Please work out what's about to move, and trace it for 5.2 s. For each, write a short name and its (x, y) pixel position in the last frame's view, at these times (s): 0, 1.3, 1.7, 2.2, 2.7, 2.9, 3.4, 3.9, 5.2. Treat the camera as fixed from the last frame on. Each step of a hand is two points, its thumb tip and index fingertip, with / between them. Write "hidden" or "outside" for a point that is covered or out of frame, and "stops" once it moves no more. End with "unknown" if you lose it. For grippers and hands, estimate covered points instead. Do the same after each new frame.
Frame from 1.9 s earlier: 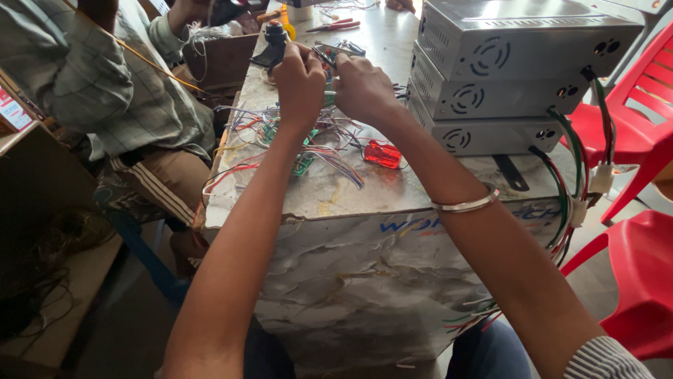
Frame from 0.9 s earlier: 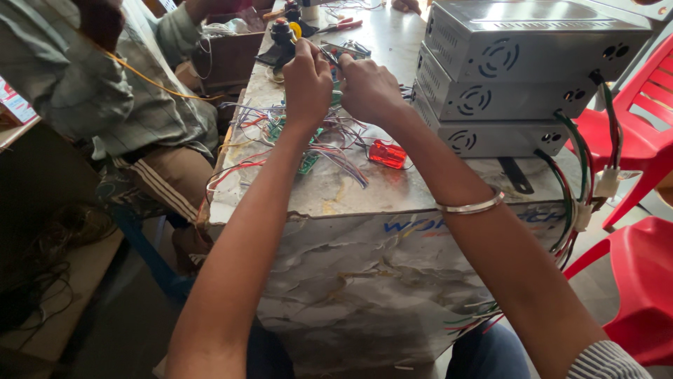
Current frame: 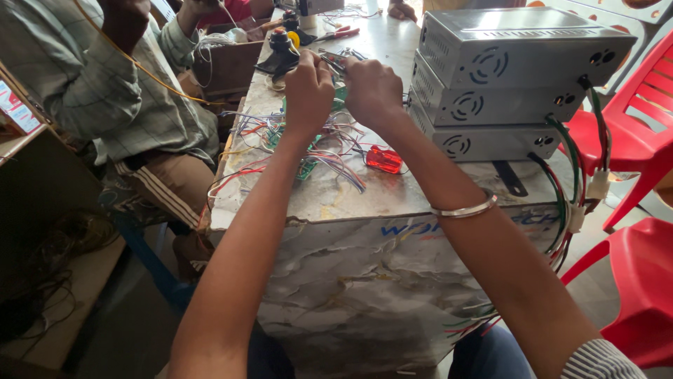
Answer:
black-handled wire cutter: (336, 66) (340, 75) (349, 95) (348, 95) (348, 102) (347, 104) (357, 83) (352, 78) (355, 74)
green circuit board with thin coloured wires: (339, 97) (336, 107) (333, 106) (333, 106) (290, 104) (285, 105) (286, 106) (324, 107) (328, 102)
left hand: (324, 62)/(321, 65) (345, 64)/(325, 82) (352, 66)/(320, 77) (343, 67)/(322, 80) (346, 68)/(324, 79) (341, 63)/(325, 77) (326, 47)/(321, 64) (314, 60)/(325, 54) (319, 58)/(319, 69)
right hand: (348, 79)/(347, 70) (336, 91)/(346, 85) (327, 96)/(341, 97) (339, 89)/(338, 96) (334, 82)/(336, 94) (336, 87)/(338, 94) (342, 61)/(344, 76) (337, 57)/(335, 72) (342, 60)/(339, 69)

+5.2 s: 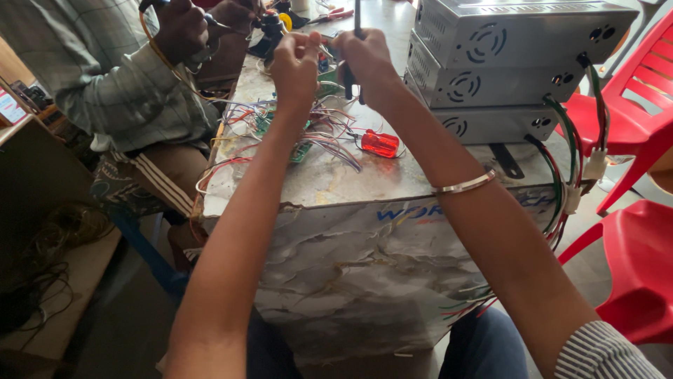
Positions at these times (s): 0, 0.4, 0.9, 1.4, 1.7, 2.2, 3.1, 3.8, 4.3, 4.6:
black-handled wire cutter: (353, 53) (374, 49) (380, 49) (380, 51) (364, 57) (379, 63) (361, 55) (335, 55) (348, 42) (345, 47)
green circuit board with thin coloured wires: (325, 82) (305, 74) (335, 78) (334, 78) (296, 76) (336, 79) (324, 81) (318, 86) (322, 85) (325, 86)
left hand: (315, 35)/(316, 47) (341, 85)/(336, 83) (323, 77)/(324, 67) (321, 43)/(310, 54) (342, 50)/(337, 75) (327, 69)/(324, 66) (298, 64)/(292, 62) (287, 27)/(297, 34) (300, 16)/(300, 30) (327, 31)/(330, 43)
right hand: (340, 38)/(337, 47) (362, 38)/(364, 46) (377, 29)/(375, 39) (376, 32)/(375, 38) (356, 43)/(347, 49) (370, 58)/(372, 66) (345, 54)/(341, 49) (334, 70)/(328, 66) (348, 50)/(343, 46) (343, 53)/(346, 51)

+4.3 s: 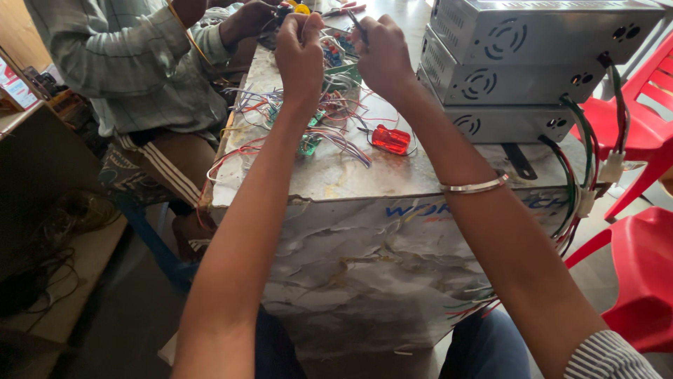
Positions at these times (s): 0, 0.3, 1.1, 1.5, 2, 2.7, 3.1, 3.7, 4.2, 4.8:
black-handled wire cutter: (362, 34) (358, 39) (356, 42) (355, 42) (356, 44) (358, 48) stops
left hand: (315, 5)/(314, 20) (342, 20)/(344, 33) (343, 30)/(344, 36) (343, 31)/(344, 36) (342, 32)/(345, 36) (338, 31)/(341, 36) (330, 23)/(334, 33) (331, 25)/(334, 36) (330, 26)/(334, 35) (329, 25)/(329, 34)
right hand: (362, 41)/(357, 38) (356, 45)/(360, 43) (364, 57)/(355, 41) (367, 60)/(361, 54) (368, 58)/(363, 39) (364, 64)/(363, 56) (361, 70)/(357, 58) (358, 65)/(360, 56) (358, 67)/(359, 54) (357, 64)/(358, 59)

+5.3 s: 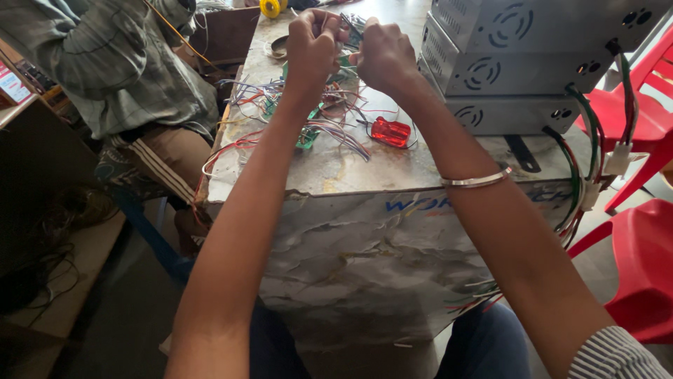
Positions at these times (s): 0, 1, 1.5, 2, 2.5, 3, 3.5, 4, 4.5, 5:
black-handled wire cutter: (359, 36) (377, 50) (377, 50) (369, 55) (366, 51) (369, 49) (364, 37) (361, 42) (361, 56) (394, 27)
green circuit board with thin coloured wires: (339, 69) (344, 70) (341, 68) (340, 67) (340, 65) (342, 68) (342, 69) (341, 66) (328, 62) (304, 57)
left hand: (336, 20)/(337, 25) (351, 21)/(330, 44) (329, 20)/(330, 33) (333, 22)/(333, 31) (334, 21)/(336, 32) (336, 24)/(338, 33) (327, 28)/(329, 30) (338, 35)/(329, 11) (287, 5)/(269, 3) (375, 40)/(360, 60)
right hand: (355, 56)/(370, 43) (360, 44)/(368, 43) (364, 38)/(374, 38) (355, 47)/(372, 53) (354, 56)/(365, 54) (357, 51)/(369, 48) (356, 44)/(362, 39) (351, 41)/(358, 40) (345, 55)/(357, 56) (386, 16)/(397, 18)

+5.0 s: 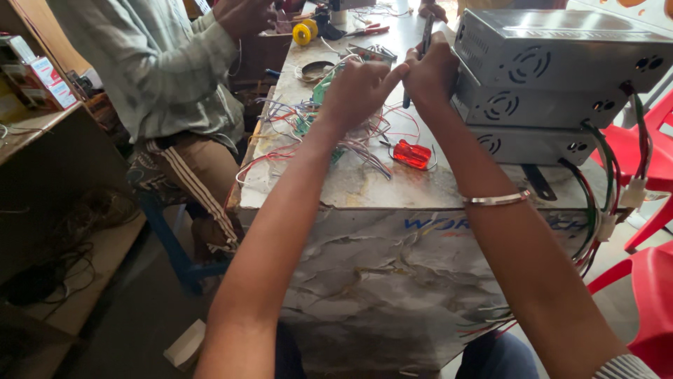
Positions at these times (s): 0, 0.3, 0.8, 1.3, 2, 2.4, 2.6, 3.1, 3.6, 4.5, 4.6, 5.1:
black-handled wire cutter: (419, 58) (417, 55) (413, 52) (419, 50) (387, 62) (385, 62) (385, 62) (384, 61) (387, 57) (378, 62) stops
green circuit board with thin coloured wires: (334, 82) (337, 82) (352, 81) (351, 77) (359, 97) (362, 94) (362, 94) (361, 93) (365, 92) stops
left hand: (402, 71)/(386, 87) (391, 98)/(381, 104) (390, 117)/(383, 111) (387, 105)/(381, 98) (369, 68)/(369, 63) (358, 59)/(361, 59) (355, 56)/(360, 59) (357, 58)/(361, 56) (362, 58)/(365, 58) stops
right hand: (412, 48)/(422, 51) (412, 47)/(422, 45) (407, 49)/(417, 47) (412, 55)/(418, 46) (378, 59)/(381, 56) (375, 57)/(376, 56) (373, 57)/(375, 57) (373, 56)/(377, 55) (384, 63)/(384, 59) (384, 75)/(382, 62) (386, 79)/(384, 61) (388, 81)/(382, 60)

